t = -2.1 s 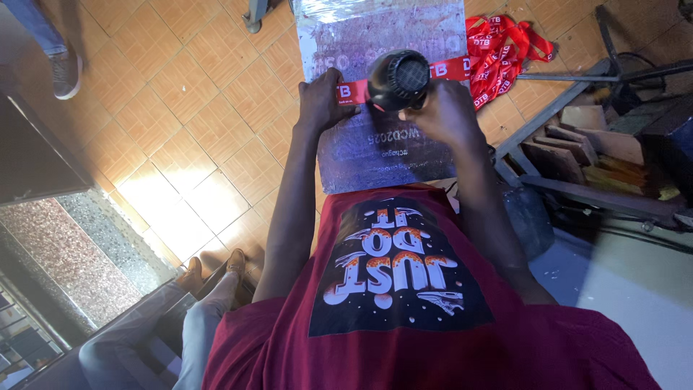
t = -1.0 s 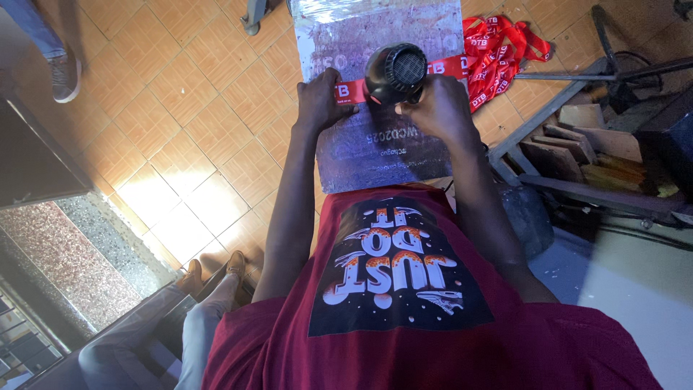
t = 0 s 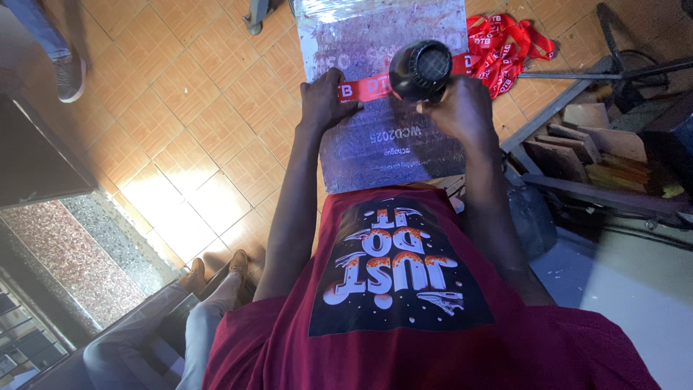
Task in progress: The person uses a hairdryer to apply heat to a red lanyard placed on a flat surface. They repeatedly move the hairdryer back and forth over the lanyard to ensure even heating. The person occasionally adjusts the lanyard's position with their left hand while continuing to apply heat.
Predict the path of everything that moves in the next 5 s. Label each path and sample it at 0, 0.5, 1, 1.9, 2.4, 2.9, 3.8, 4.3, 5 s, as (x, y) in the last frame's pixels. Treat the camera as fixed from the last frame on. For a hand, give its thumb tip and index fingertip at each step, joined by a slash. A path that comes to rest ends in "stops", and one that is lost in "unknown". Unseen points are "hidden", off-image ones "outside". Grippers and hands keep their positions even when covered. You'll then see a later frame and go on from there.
black hairdryer: (420, 73) (414, 70) (431, 71) (406, 73) (406, 73) (381, 77) (384, 87) (406, 73) (425, 66)
red lanyard with white lettering: (367, 89) (371, 86) (375, 95) (363, 94) (363, 95) (347, 98) (348, 97) (363, 95) (370, 96)
left hand: (366, 104)/(340, 85) (358, 94)/(350, 86) (354, 99)/(347, 100) (345, 100)/(337, 87) (349, 106)/(336, 88) (349, 110)/(338, 88) (347, 110)/(337, 87) (349, 107)/(336, 89) (341, 98)/(337, 97)
right hand: (417, 109)/(430, 98) (417, 101)/(428, 98) (427, 106)/(442, 97) (410, 106)/(423, 102) (408, 107)/(420, 98) (388, 108)/(399, 105) (392, 118)/(406, 108) (410, 106)/(422, 99) (422, 103)/(436, 94)

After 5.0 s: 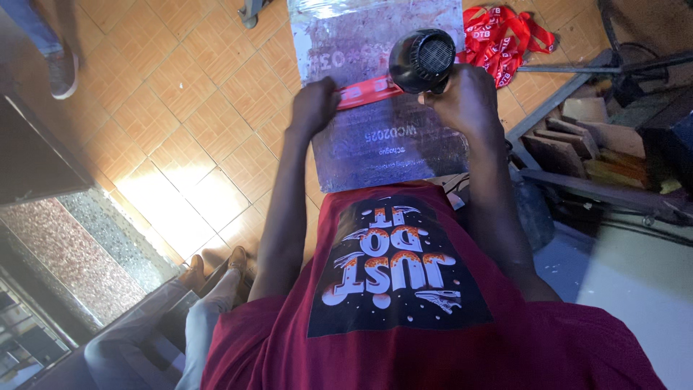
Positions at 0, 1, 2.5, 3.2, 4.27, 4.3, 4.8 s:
black hairdryer: (421, 62) (391, 74) (376, 82) (400, 66) (405, 75) (404, 75) (420, 68)
red lanyard with white lettering: (366, 92) (350, 94) (340, 97) (355, 93) (361, 89) (361, 89) (362, 95)
left hand: (337, 94)/(332, 94) (346, 107)/(335, 86) (343, 116)/(330, 85) (345, 116)/(331, 84) (350, 94)/(342, 82) (350, 90)/(344, 82) (321, 101)/(318, 100)
right hand: (419, 99)/(433, 90) (396, 106)/(409, 99) (384, 112)/(398, 106) (401, 102)/(417, 93) (405, 110)/(422, 103) (404, 110)/(422, 104) (418, 105)/(432, 93)

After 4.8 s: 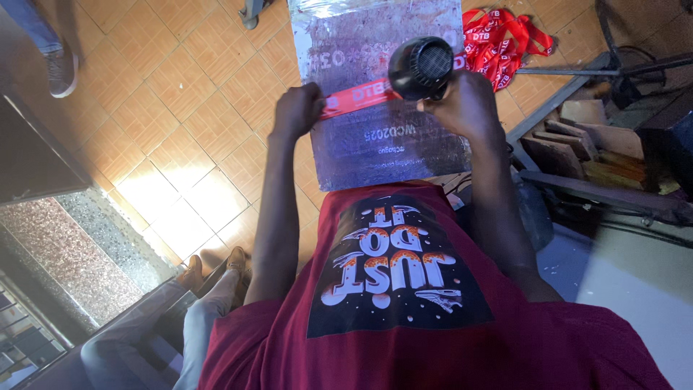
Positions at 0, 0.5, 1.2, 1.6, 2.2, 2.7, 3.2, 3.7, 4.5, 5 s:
black hairdryer: (420, 69) (400, 75) (389, 81) (372, 85) (392, 78) (400, 76) (394, 83) (439, 64) (411, 78) (396, 72)
red lanyard with white lettering: (363, 96) (356, 98) (349, 98) (336, 97) (350, 96) (354, 94) (353, 94) (378, 93) (359, 94) (351, 95)
left hand: (321, 102)/(318, 101) (339, 108)/(328, 89) (331, 91)/(331, 90) (344, 109)/(330, 87) (341, 113)/(329, 86) (339, 113)/(327, 86) (345, 104)/(340, 84) (351, 102)/(352, 93) (335, 93)/(332, 83) (343, 103)/(328, 84)
right hand: (418, 106)/(433, 94) (405, 108)/(416, 99) (397, 114)/(412, 105) (382, 115)/(394, 104) (398, 111)/(410, 99) (404, 109)/(414, 101) (404, 114)/(416, 103) (432, 101)/(450, 91) (412, 107)/(429, 106) (398, 106)/(408, 96)

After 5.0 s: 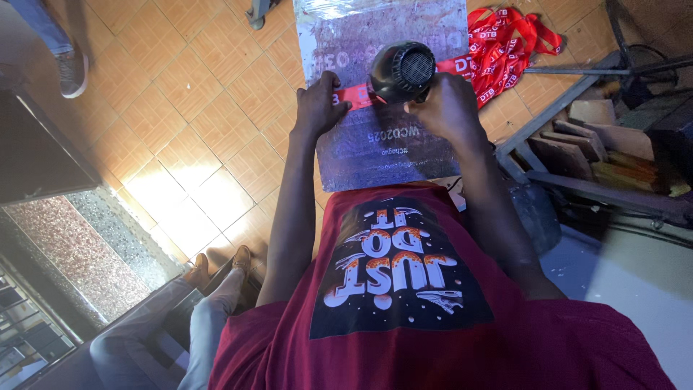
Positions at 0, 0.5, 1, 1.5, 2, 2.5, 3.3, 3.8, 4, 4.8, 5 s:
black hairdryer: (403, 74) (384, 83) (402, 78) (407, 88) (395, 76) (429, 70) (404, 70) (405, 69) (408, 74) (387, 70) (397, 72)
red lanyard with white lettering: (357, 96) (347, 97) (356, 95) (360, 95) (352, 97) (377, 89) (361, 89) (361, 89) (363, 87) (349, 92) (354, 92)
left hand: (349, 105)/(335, 86) (353, 110)/(335, 86) (352, 110)/(336, 85) (359, 116)/(339, 84) (358, 119)/(338, 86) (359, 92)/(344, 80) (349, 91)/(341, 78) (347, 88)/(339, 76) (354, 100)/(339, 77) (352, 109)/(339, 78) (353, 111)/(339, 78)
right hand: (405, 108)/(415, 98) (399, 107)/(407, 101) (407, 109)/(426, 100) (415, 119)/(424, 109) (398, 108)/(418, 104) (430, 102)/(448, 103) (411, 101)/(427, 96) (410, 100)/(426, 94) (416, 103)/(434, 98) (393, 101)/(411, 94) (405, 104)/(421, 96)

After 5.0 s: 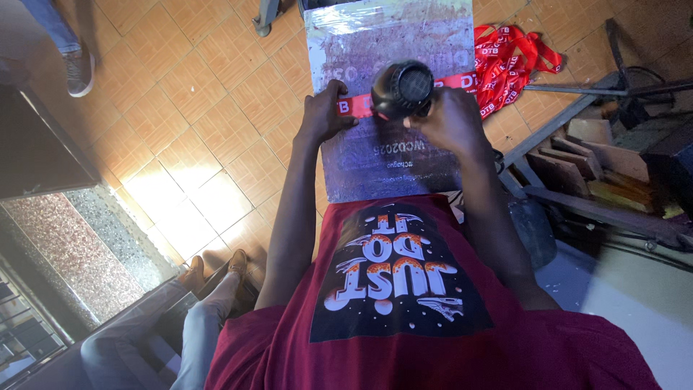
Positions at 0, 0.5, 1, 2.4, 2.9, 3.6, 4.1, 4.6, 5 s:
black hairdryer: (402, 91) (408, 85) (421, 92) (409, 93) (416, 97) (410, 89) (403, 91) (399, 94) (409, 97)
left hand: (357, 125)/(344, 92) (358, 124)/(345, 93) (357, 118)/(346, 91) (344, 113)/(339, 103) (354, 111)/(346, 100) (358, 121)/(346, 99) stops
right hand: (408, 122)/(425, 115) (413, 118)/(430, 112) (423, 122)/(441, 117) (413, 125)/(430, 118) (422, 126)/(436, 119) (417, 117)/(431, 112) (406, 122)/(425, 117) (406, 124)/(419, 118) (415, 127)/(429, 121)

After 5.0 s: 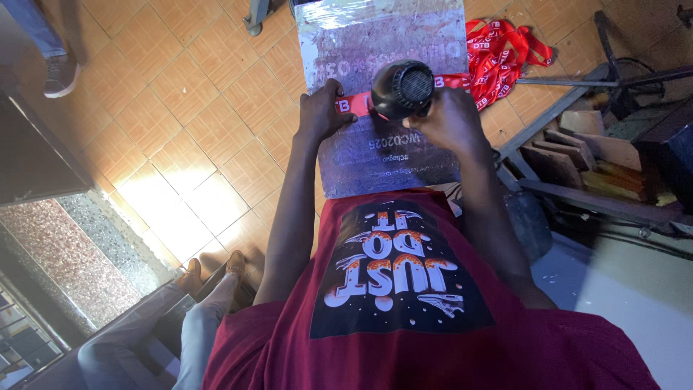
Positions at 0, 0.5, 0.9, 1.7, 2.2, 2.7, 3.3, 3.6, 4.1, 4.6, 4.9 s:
black hairdryer: (402, 90) (422, 85) (425, 78) (410, 76) (414, 81) (406, 90) (400, 90) (421, 82) (390, 87) (431, 83) (431, 88)
red lanyard with white lettering: (358, 104) (369, 102) (377, 102) (361, 103) (367, 101) (364, 102) (359, 104) (371, 100) (353, 104) (372, 97) (370, 98)
left hand: (352, 120)/(339, 95) (352, 120)/(342, 95) (362, 109)/(356, 93) (341, 109)/(336, 94) (354, 113)/(349, 94) stops
right hand: (409, 120)/(423, 114) (425, 120)/(441, 109) (426, 111)/(444, 101) (414, 110)/(426, 104) (421, 115)/(434, 107) (414, 121)/(431, 113) (407, 119)/(421, 114) (425, 114)/(440, 108) (398, 119)/(413, 113) (426, 118)/(440, 107) (423, 127)/(441, 110)

